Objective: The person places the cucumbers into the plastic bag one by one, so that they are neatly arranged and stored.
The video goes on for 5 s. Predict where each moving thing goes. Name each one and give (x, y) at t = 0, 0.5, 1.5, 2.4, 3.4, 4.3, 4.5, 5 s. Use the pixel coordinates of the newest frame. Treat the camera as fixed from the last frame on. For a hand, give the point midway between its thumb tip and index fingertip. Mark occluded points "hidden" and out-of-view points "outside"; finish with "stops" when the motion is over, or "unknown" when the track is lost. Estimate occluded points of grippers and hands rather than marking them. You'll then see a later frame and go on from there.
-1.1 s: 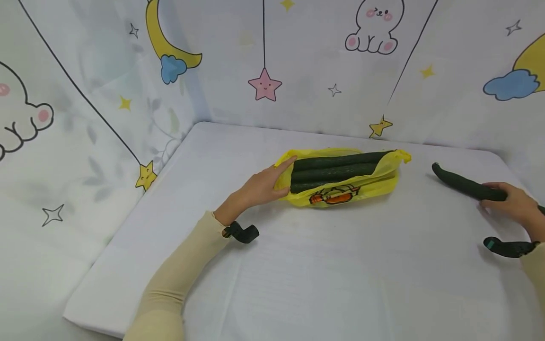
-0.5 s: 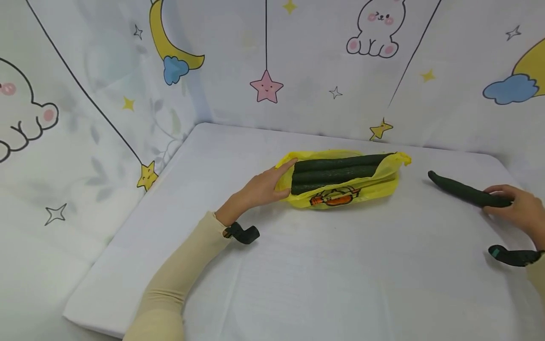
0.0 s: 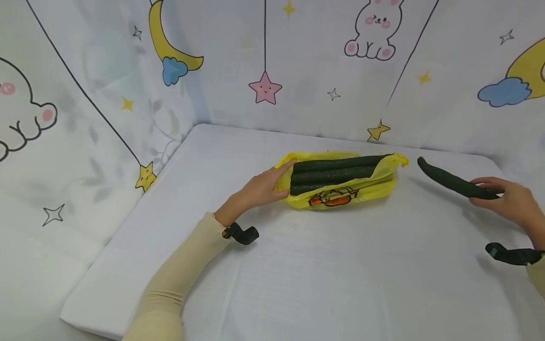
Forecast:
long dark green cucumber with a curved tip: (475, 191) (472, 176) (422, 134) (390, 99) (345, 161) (335, 180) (333, 183) (335, 186)
left hand: (294, 176) (294, 176) (295, 176) (295, 175) (294, 173) (293, 170) (291, 169) (289, 164)
right hand: (479, 192) (472, 172) (428, 141) (387, 123) (347, 162) (341, 183) (338, 187) (341, 188)

